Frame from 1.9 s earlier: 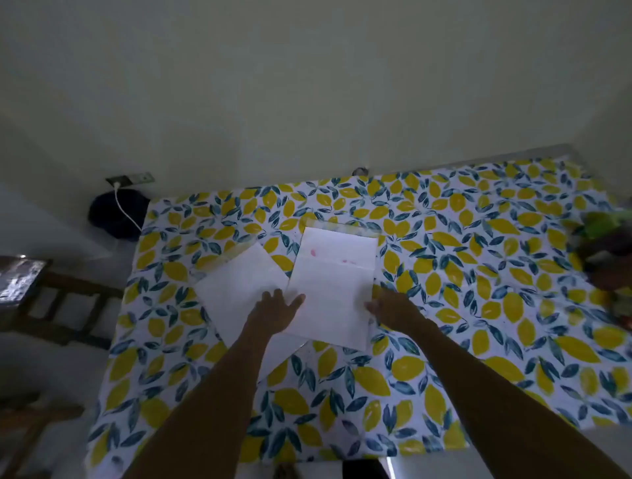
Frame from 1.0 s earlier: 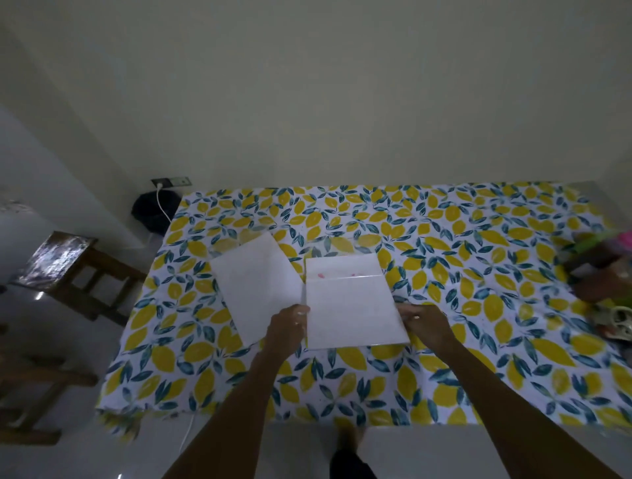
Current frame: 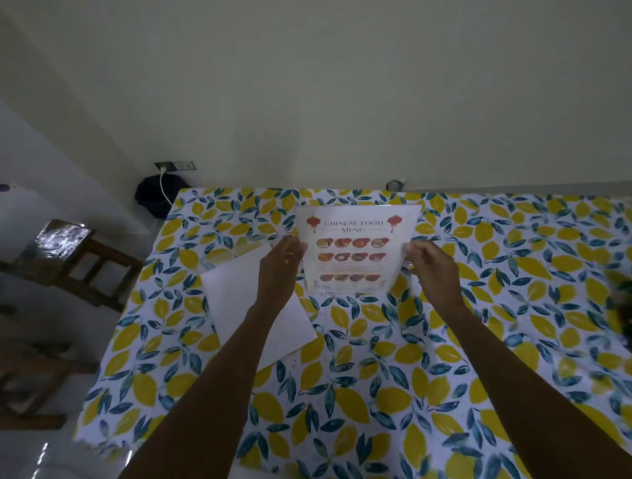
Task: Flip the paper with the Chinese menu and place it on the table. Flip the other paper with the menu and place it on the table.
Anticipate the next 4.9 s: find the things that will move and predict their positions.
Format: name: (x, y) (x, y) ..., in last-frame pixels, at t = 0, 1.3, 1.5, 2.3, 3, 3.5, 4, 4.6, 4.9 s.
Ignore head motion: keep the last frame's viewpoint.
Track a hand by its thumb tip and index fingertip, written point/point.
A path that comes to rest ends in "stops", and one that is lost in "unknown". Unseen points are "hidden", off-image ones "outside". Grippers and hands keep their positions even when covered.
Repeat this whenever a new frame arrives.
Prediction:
Thai food menu in clear stand: (255, 306) (255, 306) (255, 306) (249, 309) (225, 342) (209, 333) (226, 262) (232, 251) (234, 248)
left hand: (303, 245)/(303, 250) (261, 291)/(257, 279) (222, 338)/(217, 325) (222, 343)/(215, 337) (162, 379)/(173, 362) (139, 349)/(150, 338) (175, 267)/(172, 282) (192, 267)/(189, 269) (192, 265)/(191, 264)
right hand: (410, 246)/(406, 250) (362, 300)/(370, 302) (319, 318)/(329, 319) (289, 327)/(304, 320) (273, 388)/(262, 372) (245, 361)/(248, 346) (267, 264)/(270, 262) (280, 274)/(279, 274) (280, 270)/(280, 272)

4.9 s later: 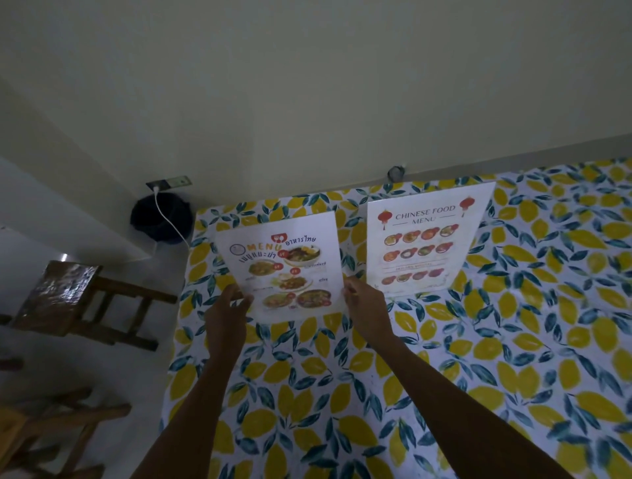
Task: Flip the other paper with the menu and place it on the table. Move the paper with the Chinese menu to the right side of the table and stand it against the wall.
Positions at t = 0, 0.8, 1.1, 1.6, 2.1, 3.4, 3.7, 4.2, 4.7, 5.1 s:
Chinese food menu in clear stand: (422, 243) (422, 243) (422, 243) (422, 243) (416, 246) outside outside outside outside outside
left hand: (249, 294)/(246, 294) (260, 309)/(237, 294) (273, 352)/(255, 330) (354, 347)/(328, 316) (388, 272)/(351, 257) (599, 185)/(589, 177) outside outside/(628, 153) outside/(626, 155) outside/(624, 164)
right hand: (346, 285)/(343, 287) (344, 299)/(346, 286) (362, 337)/(362, 314) (455, 343)/(451, 319) (472, 271)/(480, 245) outside outside outside outside outside

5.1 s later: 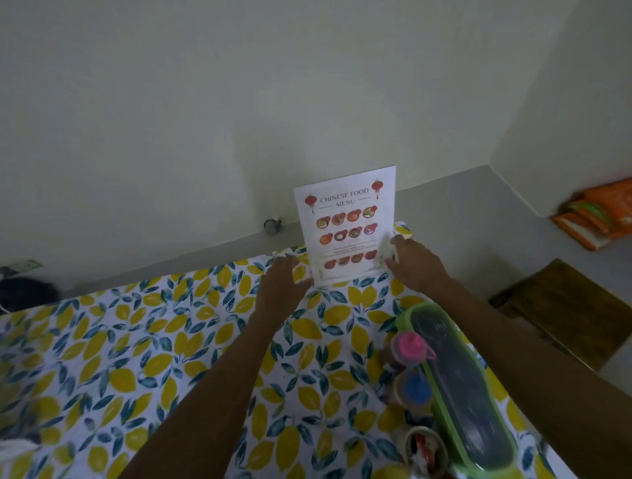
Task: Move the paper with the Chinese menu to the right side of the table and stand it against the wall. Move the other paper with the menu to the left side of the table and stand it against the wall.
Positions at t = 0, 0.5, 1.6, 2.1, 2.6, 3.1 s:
Chinese food menu in clear stand: (347, 226) (314, 271) hidden hidden hidden hidden
left hand: (312, 277)/(296, 262) (193, 387)/(177, 348) outside outside outside outside
right hand: (387, 258)/(394, 243) (258, 353)/(272, 322) outside/(5, 424) outside outside outside

